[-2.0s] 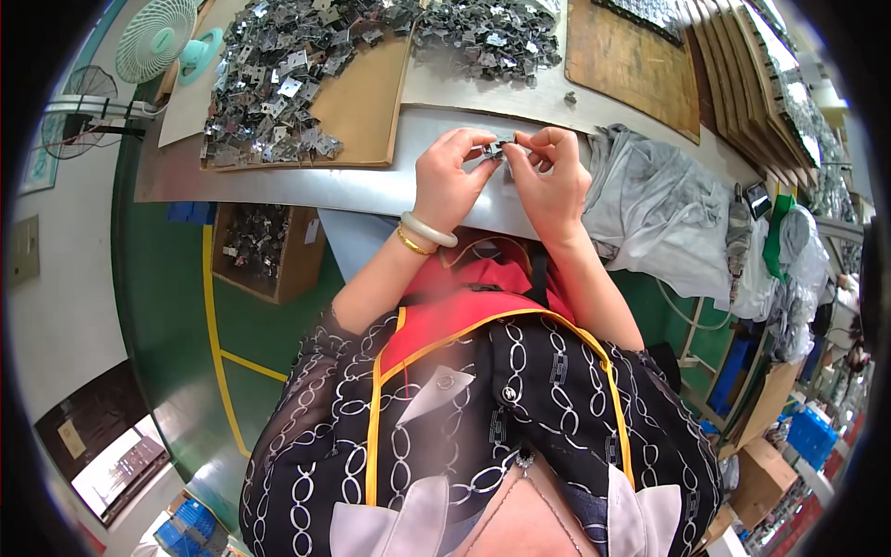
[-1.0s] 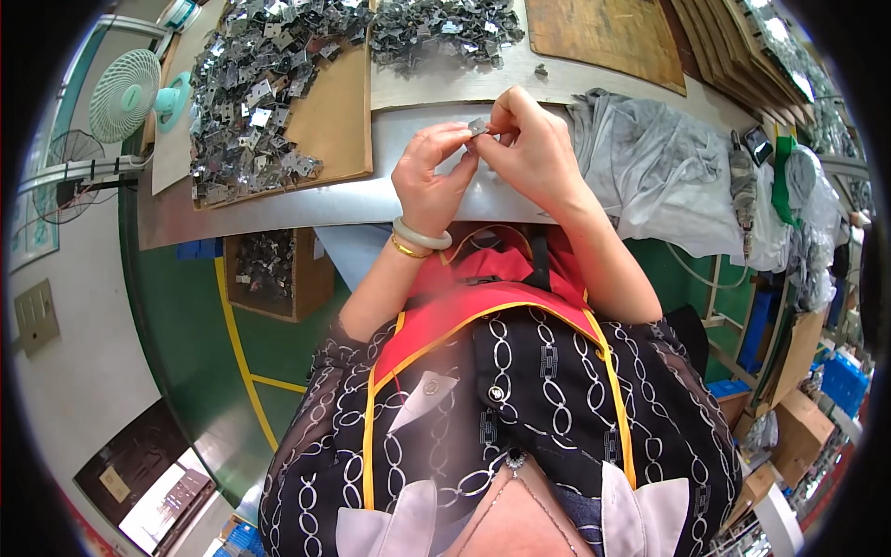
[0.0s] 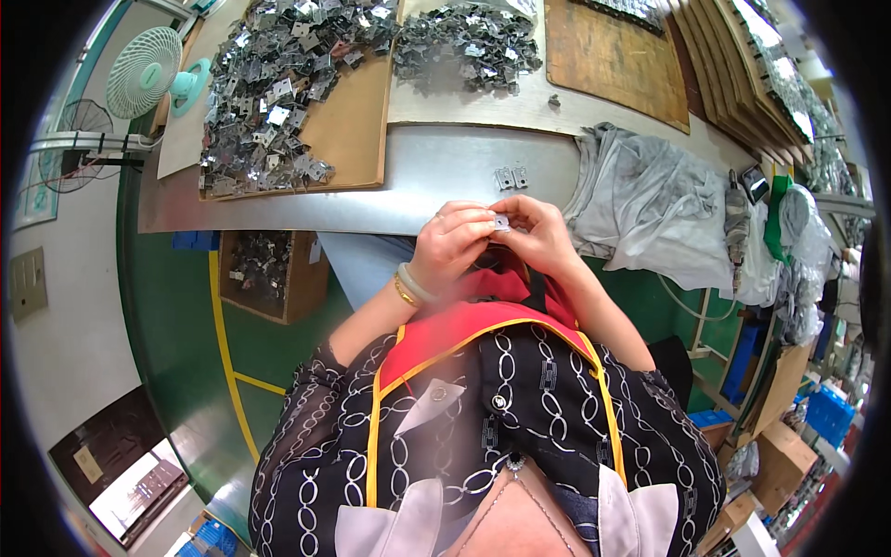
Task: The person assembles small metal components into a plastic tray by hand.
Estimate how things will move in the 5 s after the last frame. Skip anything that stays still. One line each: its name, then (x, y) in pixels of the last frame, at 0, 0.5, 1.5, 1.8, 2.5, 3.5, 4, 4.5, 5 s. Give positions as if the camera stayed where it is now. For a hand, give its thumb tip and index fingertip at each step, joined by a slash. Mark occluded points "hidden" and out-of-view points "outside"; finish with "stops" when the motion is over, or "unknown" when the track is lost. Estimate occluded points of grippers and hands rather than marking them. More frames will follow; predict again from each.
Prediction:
small metal plate and clip assembly: (500, 221) (489, 179) stops
small metal clip: (554, 100) (554, 100) (542, 93) (492, 148) (489, 187) (516, 174) (510, 174) (473, 199) (496, 181)
left hand: (484, 237)/(492, 225) (491, 179)/(477, 168) (493, 162)/(490, 150) (485, 149)/(493, 140) (484, 186)/(483, 178) (507, 174)/(506, 168) (501, 173)/(500, 166) (474, 205)/(485, 197) (349, 105)/(339, 90)
right hand: (494, 231)/(495, 208) (557, 123)/(566, 112) (539, 98)/(549, 93) (510, 146)/(511, 133) (507, 183)/(532, 171) (532, 168)/(549, 159) (529, 173)/(527, 159) (496, 198)/(502, 175) (510, 181)/(529, 160)

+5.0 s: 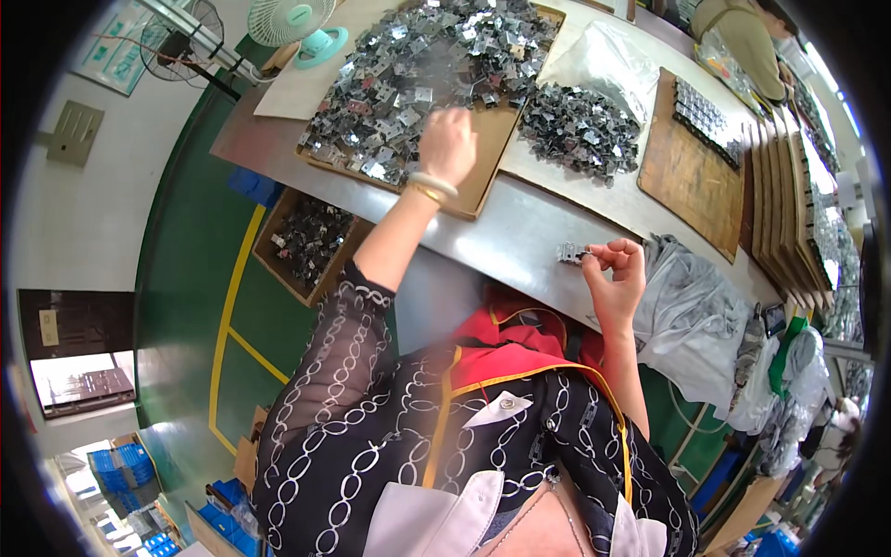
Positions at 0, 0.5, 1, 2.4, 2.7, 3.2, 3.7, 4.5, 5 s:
small metal clip: (586, 252) (596, 252) (600, 252) (582, 231) (583, 231) (586, 234) (580, 262) (565, 251) (557, 246)
square metal plate: hidden (479, 169) (476, 199) (576, 230) (582, 226) (584, 227) (579, 260) (565, 251) (557, 246)
square metal plate: hidden (489, 154) (480, 171) stops
left hand: (472, 137)/(468, 120) (479, 151)/(462, 145) (483, 192)/(470, 186) (571, 239)/(574, 225) (572, 239)/(573, 226) (572, 245)/(576, 231) (568, 269)/(577, 264) (540, 262)/(538, 245) (562, 232)/(549, 222)
right hand: (585, 257)/(606, 245) (599, 255)/(622, 246) (604, 256)/(628, 249) (581, 236)/(608, 235) (584, 233)/(607, 232) (584, 237)/(601, 230) (569, 268)/(576, 244) (603, 245)/(607, 229) (598, 180)/(608, 171)

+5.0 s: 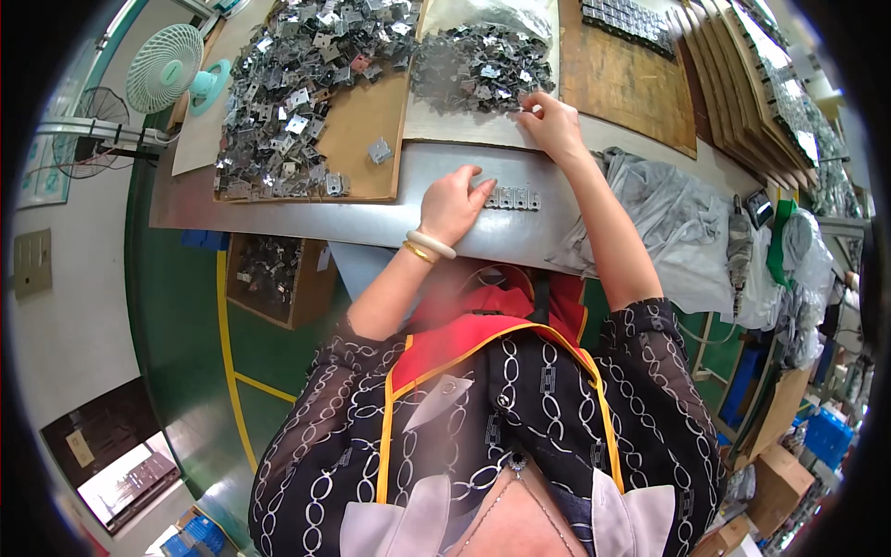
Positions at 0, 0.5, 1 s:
small metal clip: (525, 106) (514, 182) (500, 202)
left hand: (493, 182)/(477, 175) (494, 187)/(500, 172) (493, 208)/(492, 199)
right hand: (520, 114)/(528, 101) (516, 194)/(523, 175) (507, 214)/(512, 201)

